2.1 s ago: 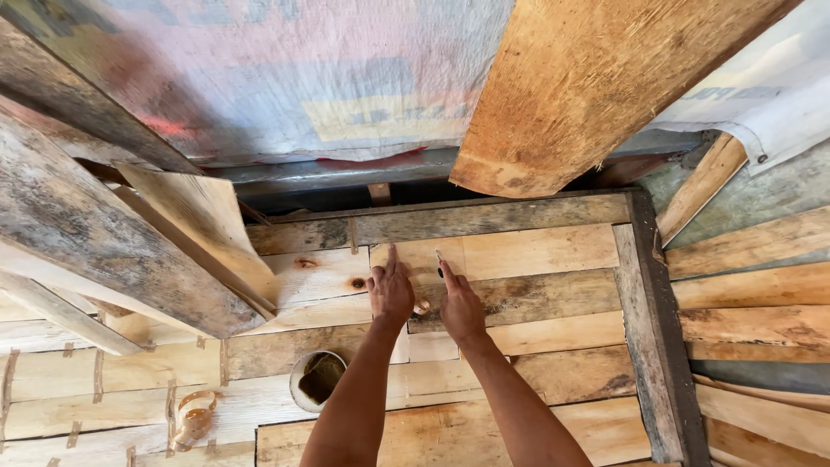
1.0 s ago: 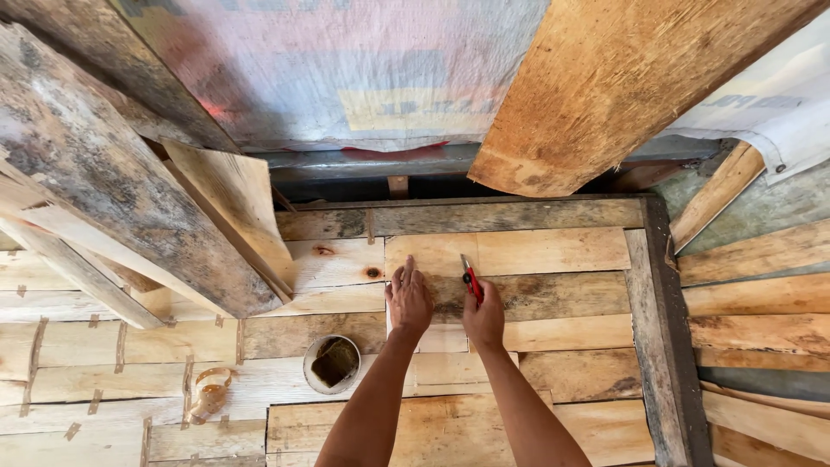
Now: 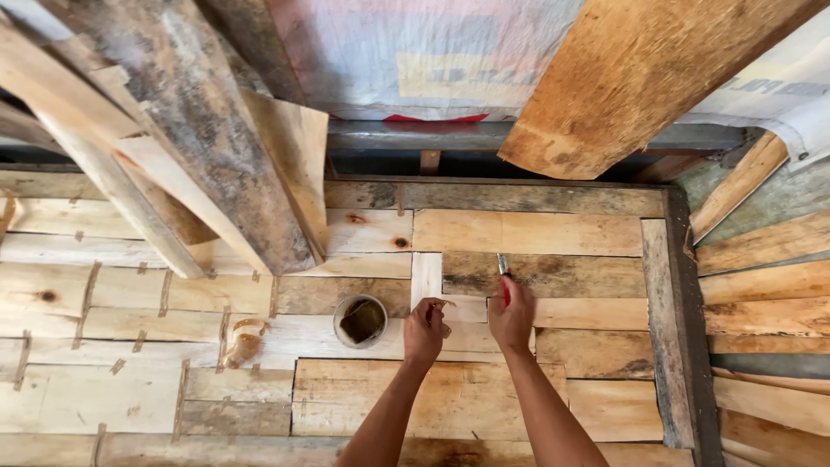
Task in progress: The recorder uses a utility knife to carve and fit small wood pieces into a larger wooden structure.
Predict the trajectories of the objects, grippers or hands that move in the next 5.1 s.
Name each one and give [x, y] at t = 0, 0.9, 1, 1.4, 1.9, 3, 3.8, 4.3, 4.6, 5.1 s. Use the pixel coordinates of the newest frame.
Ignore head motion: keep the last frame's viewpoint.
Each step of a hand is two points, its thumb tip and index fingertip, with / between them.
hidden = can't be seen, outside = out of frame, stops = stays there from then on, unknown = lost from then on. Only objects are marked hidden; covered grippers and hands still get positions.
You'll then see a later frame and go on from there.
red utility knife: [504, 282] [506, 298] stops
long brown tape strip: [440, 311] [350, 316] [349, 313] [366, 312] [355, 309] [357, 310] stops
left hand: [440, 305]/[444, 305] [345, 320]/[340, 318] [344, 317]/[339, 317] [358, 327]/[354, 321] [353, 325]/[352, 330] [360, 321]/[359, 327] [362, 323]/[359, 330] [363, 319]/[358, 321] [365, 321]/[361, 317] [365, 321]/[359, 327]
right hand: [497, 292]/[504, 277] [364, 317]/[374, 301] [364, 313]/[366, 300] [370, 297]/[370, 298] [361, 290]/[361, 289] [358, 310]/[364, 302] [357, 307]/[363, 298] [363, 310]/[368, 301] [358, 311]/[368, 299] [364, 308]/[375, 303]

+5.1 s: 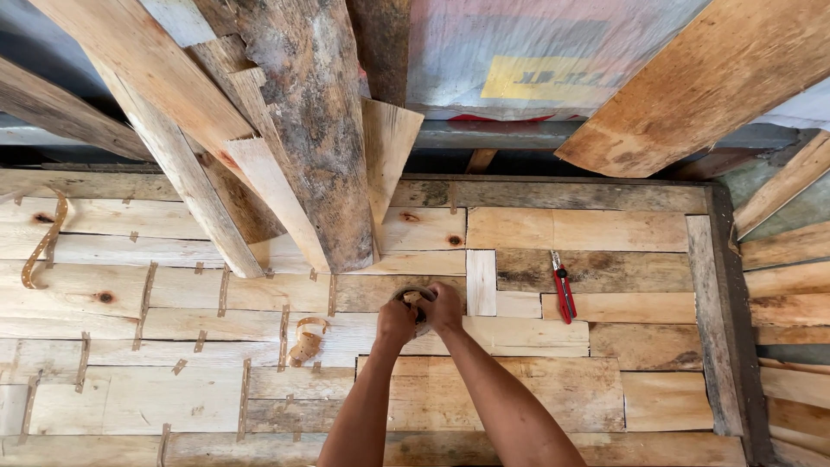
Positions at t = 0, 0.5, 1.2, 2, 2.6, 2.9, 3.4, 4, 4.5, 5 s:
long brown tape strip: [412, 298] [419, 319] [419, 333] [422, 336] [424, 338] [424, 337] [462, 311] [476, 254] [475, 246] [468, 238]
left hand: [414, 313]/[408, 319] [417, 338]/[417, 352] [417, 365]/[419, 378] [419, 374]/[417, 386] [423, 372]/[422, 385] [423, 371]/[421, 385] [456, 351]/[459, 355] [475, 288]/[475, 294] [477, 279]/[477, 285] [471, 271]/[472, 277]
right hand: [416, 300]/[425, 295] [417, 294]/[432, 292] [418, 303]/[433, 290] [426, 291]/[435, 293] [426, 302]/[435, 292] [428, 304]/[434, 299] [468, 270]/[474, 271] [477, 214]/[482, 214] [471, 208]/[476, 209] [466, 201]/[471, 202]

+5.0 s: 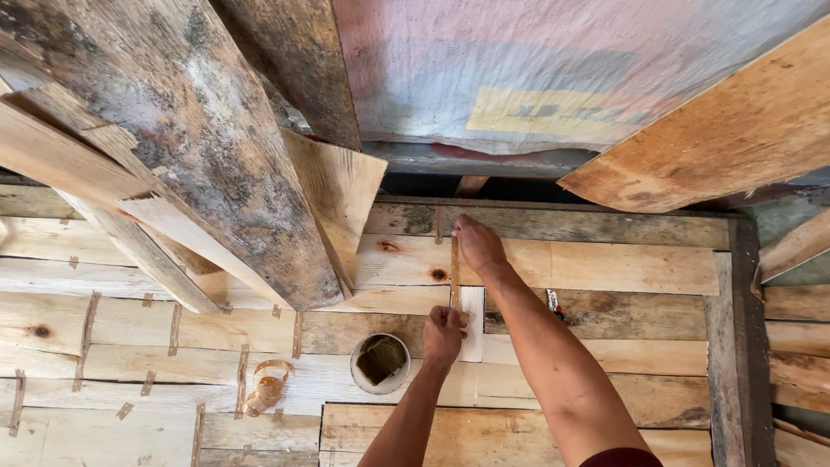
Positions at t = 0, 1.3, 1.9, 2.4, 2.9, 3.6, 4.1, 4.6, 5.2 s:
right hand: [454, 230]/[460, 231] [452, 231]/[461, 232] [452, 227]/[465, 227] [451, 238]/[464, 230] [450, 240]/[463, 230] [451, 247]/[463, 236] [448, 259]/[462, 240] [448, 267]/[459, 244] [448, 264]/[464, 259]

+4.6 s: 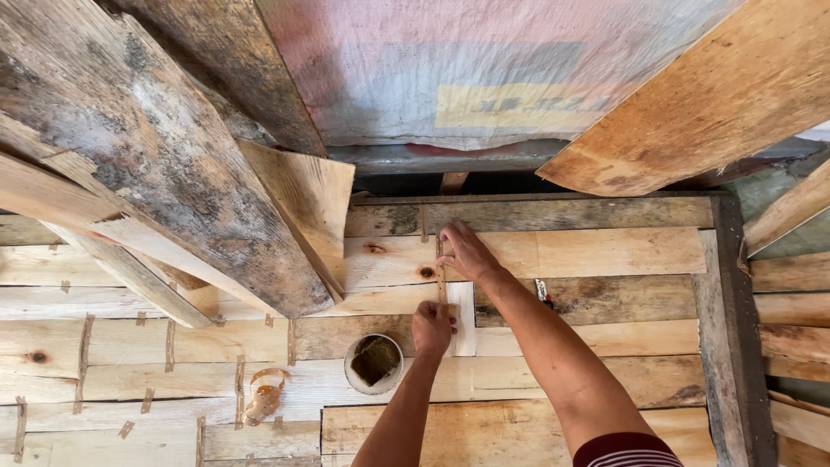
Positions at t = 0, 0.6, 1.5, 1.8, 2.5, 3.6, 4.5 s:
right hand: [435, 264]/[443, 241] [435, 261]/[450, 255] [435, 273]/[451, 256] [436, 278]/[451, 257] [439, 294]/[450, 259] stops

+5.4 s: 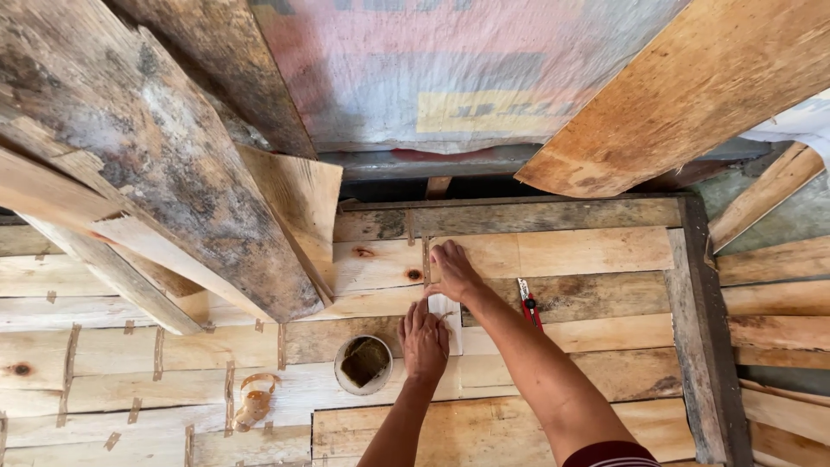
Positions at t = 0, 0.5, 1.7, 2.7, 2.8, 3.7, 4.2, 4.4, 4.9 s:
left hand: [441, 322]/[435, 315] [439, 317]/[434, 314] [438, 316]/[428, 301] [434, 308]/[421, 287] stops
right hand: [426, 295]/[434, 260] [424, 298]/[435, 263] [418, 247]/[443, 255] [420, 251]/[440, 252] [419, 250]/[440, 253] [419, 249]/[441, 251] [419, 242]/[445, 248] stops

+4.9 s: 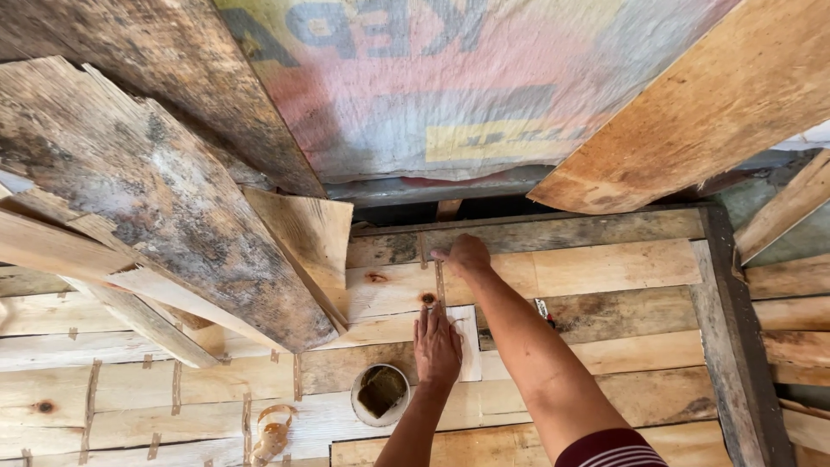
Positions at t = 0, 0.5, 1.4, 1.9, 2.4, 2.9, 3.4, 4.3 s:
short brown tape piece: [457, 320] [457, 320] [439, 387] [420, 395] [401, 398] [437, 410] [499, 397] [501, 396]
left hand: [452, 328]/[439, 306] [457, 361]/[451, 355] [437, 389]/[442, 392] [414, 408]/[416, 402] [382, 403]/[387, 409] [428, 409]/[427, 404] [494, 398]/[496, 389] [496, 401]/[487, 373]
right hand: [430, 256]/[460, 267] [432, 287]/[452, 272] [449, 355]/[439, 348] [427, 384]/[429, 383] [405, 397]/[407, 385] [442, 403]/[438, 380] [534, 385]/[540, 364] [535, 387]/[541, 363]

